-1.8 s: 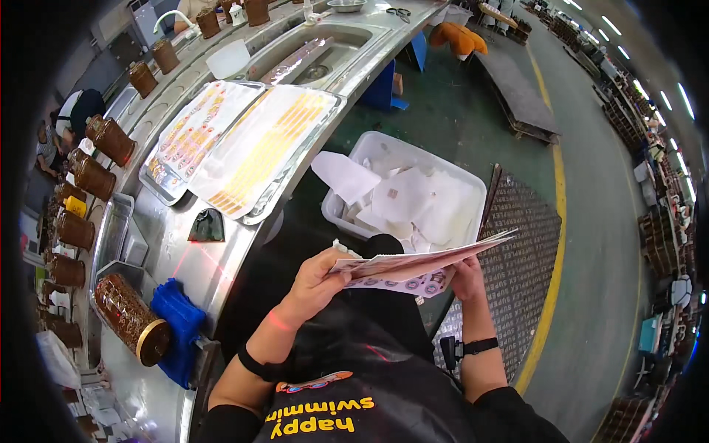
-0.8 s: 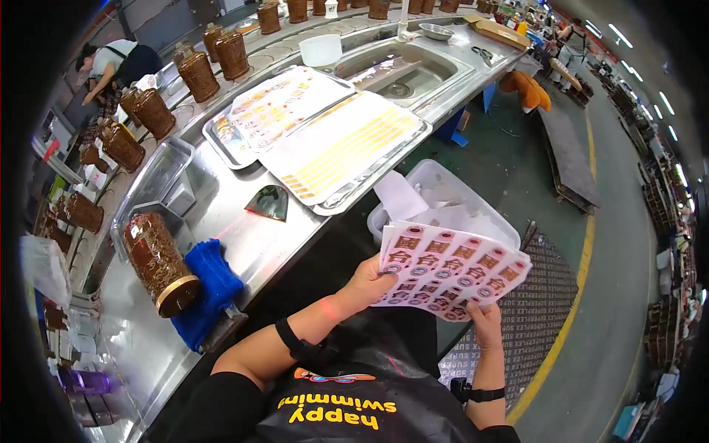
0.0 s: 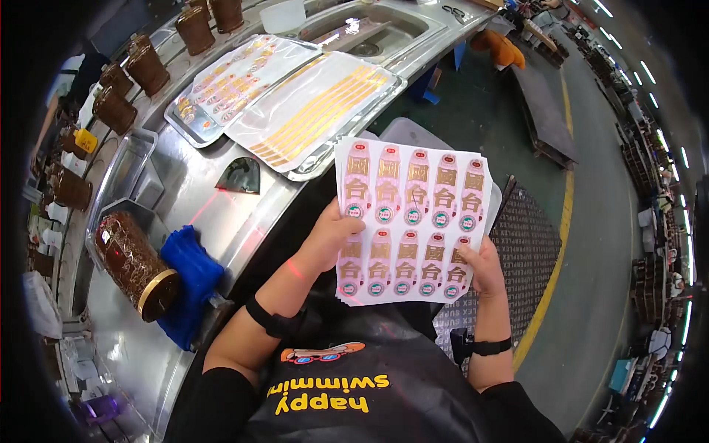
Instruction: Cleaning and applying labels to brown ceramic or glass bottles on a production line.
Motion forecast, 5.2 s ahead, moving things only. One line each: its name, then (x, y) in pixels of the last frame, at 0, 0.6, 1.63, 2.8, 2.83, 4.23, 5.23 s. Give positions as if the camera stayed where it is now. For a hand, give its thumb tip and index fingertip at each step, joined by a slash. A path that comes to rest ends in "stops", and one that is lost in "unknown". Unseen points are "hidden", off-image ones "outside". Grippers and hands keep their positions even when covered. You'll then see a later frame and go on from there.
stack of pink label sheets: (410, 224) (407, 242) (400, 234) (395, 234) (395, 234) (398, 229) (455, 247)
single pink label sheet: hidden hidden (265, 194) (263, 194) (260, 193) (277, 196) (380, 232)
left hand: (362, 226)/(370, 197) (351, 210)/(353, 213) (275, 172)/(261, 188) (260, 184)/(250, 183) (258, 184)/(248, 183) (263, 243)/(263, 238) (333, 265)/(336, 251)
right hand: (460, 246)/(459, 226) (447, 257)/(443, 248) (440, 245)/(435, 242) (439, 245)/(434, 241) (439, 245)/(434, 241) (435, 237)/(430, 228) (467, 254)/(463, 245)

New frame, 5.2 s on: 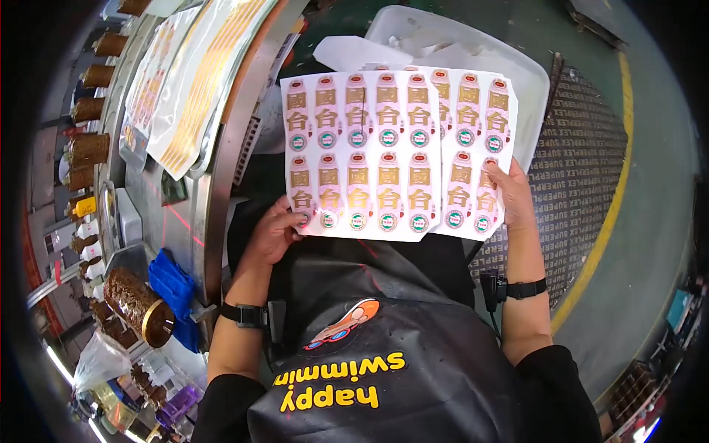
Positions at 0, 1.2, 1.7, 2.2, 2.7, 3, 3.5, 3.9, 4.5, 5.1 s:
stack of pink label sheets: (471, 155) (440, 150) (435, 159) (424, 156) (426, 149) (426, 157) outside outside outside outside
left hand: (304, 217)/(309, 197) (356, 189)/(353, 163) (352, 200)/(350, 160) (342, 195)/(339, 170) (334, 186)/(327, 154) (331, 195)/(318, 154) (223, 307)/(211, 263) (151, 372)/(148, 335) (160, 381)/(154, 350) (157, 364)/(156, 338)
right hand: (488, 164)/(484, 150) (509, 206)/(511, 172) (501, 205)/(501, 172) (479, 205)/(481, 184) (475, 206)/(475, 184) (476, 206)/(478, 185) outside outside outside outside

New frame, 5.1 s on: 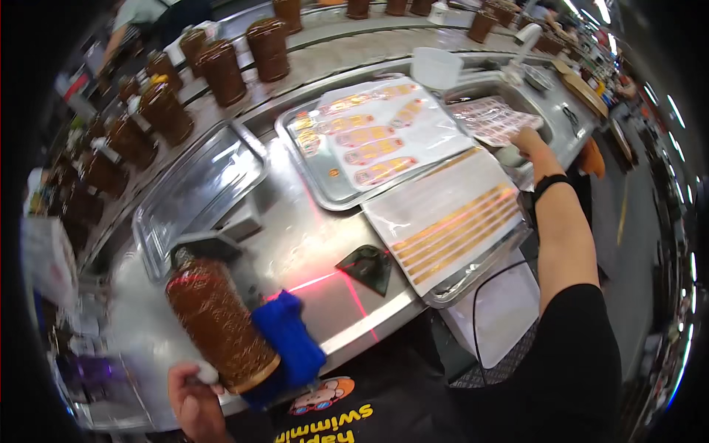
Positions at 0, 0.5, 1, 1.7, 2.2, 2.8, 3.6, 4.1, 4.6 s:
dark green squeegee: (367, 268) (367, 268) (380, 248) hidden hidden hidden hidden (402, 270) (366, 272)
brown embossed bottle: (222, 323) (222, 323) (232, 307) (233, 306) (232, 307) (220, 306) (231, 304) (238, 299) (219, 310)
left hand: (189, 401)/(186, 358) (257, 384)/(207, 355) (270, 364)/(219, 336) (267, 373)/(223, 339) (249, 373)/(215, 343) (237, 370)/(204, 341) (244, 370)/(212, 341) (250, 365)/(219, 338) (234, 373)/(208, 344)
right hand: (511, 138)/(520, 143) (380, 246)/(365, 225) (388, 251)/(377, 226) (404, 223)/(384, 225) (429, 124)/(419, 127) (477, 172)/(464, 166) (461, 162)/(447, 155) (392, 244)/(376, 227) (407, 239)/(401, 219)

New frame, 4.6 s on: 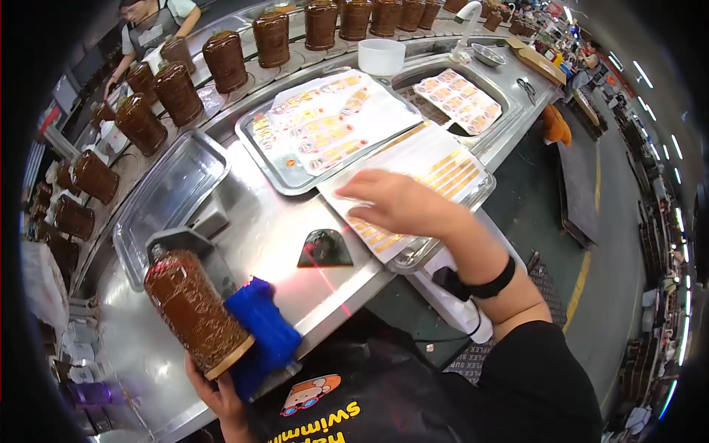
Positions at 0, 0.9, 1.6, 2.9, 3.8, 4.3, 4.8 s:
left hand: (218, 371)/(191, 347) (190, 362)/(186, 337) unknown
right hand: (358, 211)/(350, 194) (460, 131)/(453, 128) (452, 138)/(446, 136) (432, 135)/(429, 131) (435, 126)/(431, 121) (439, 124)/(431, 117) (440, 111)/(440, 113)

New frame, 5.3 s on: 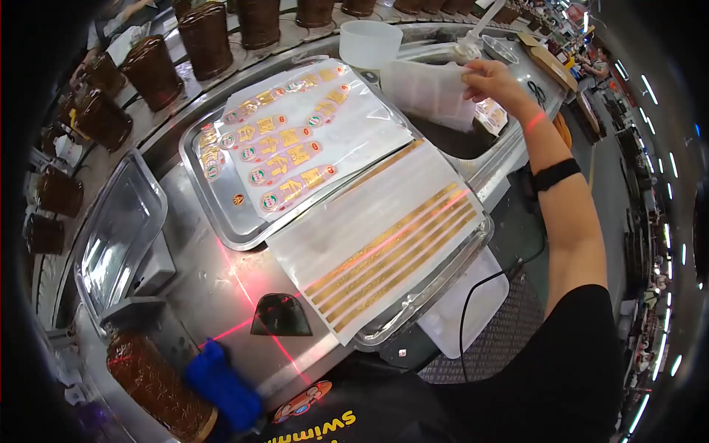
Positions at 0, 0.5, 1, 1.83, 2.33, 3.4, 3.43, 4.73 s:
sheets of square gold decals: (429, 93) (366, 33) hidden (126, 239) (124, 230) (116, 247) (117, 245) (88, 293)
single square gold decal: hidden hidden hidden hidden hidden (143, 129) (144, 124) (147, 382)
right hand: (463, 76)/(461, 71) outside unknown

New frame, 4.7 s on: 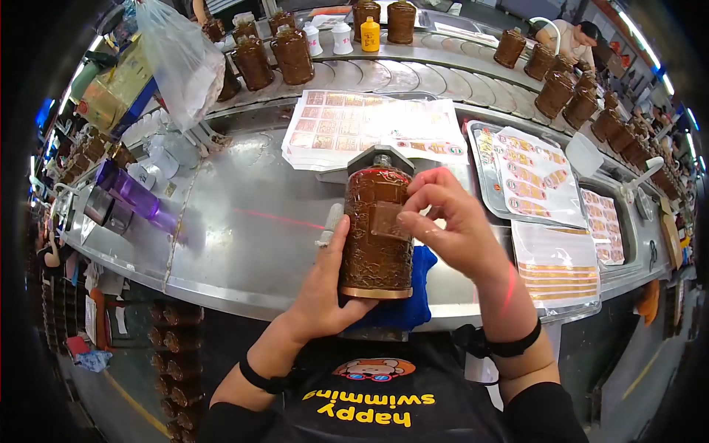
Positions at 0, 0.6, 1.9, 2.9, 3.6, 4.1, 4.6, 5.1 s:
dark green squeegee: (485, 269) (485, 269) hidden (424, 221) (429, 223) (425, 204) (406, 185) (426, 187)
left hand: (377, 295)/(343, 216) (374, 221)/(347, 179) (373, 221)/(347, 177) (372, 229)/(345, 178) (374, 229)/(345, 178) (377, 230)/(343, 175) (369, 226)/(343, 176) (366, 218)/(340, 173)
right hand: (404, 224)/(410, 217) (399, 221)/(408, 207) (420, 224)/(429, 199) (442, 221)/(424, 194) (435, 220)/(440, 195) (418, 193)/(417, 175) (404, 205)/(403, 188) (407, 206)/(412, 191)

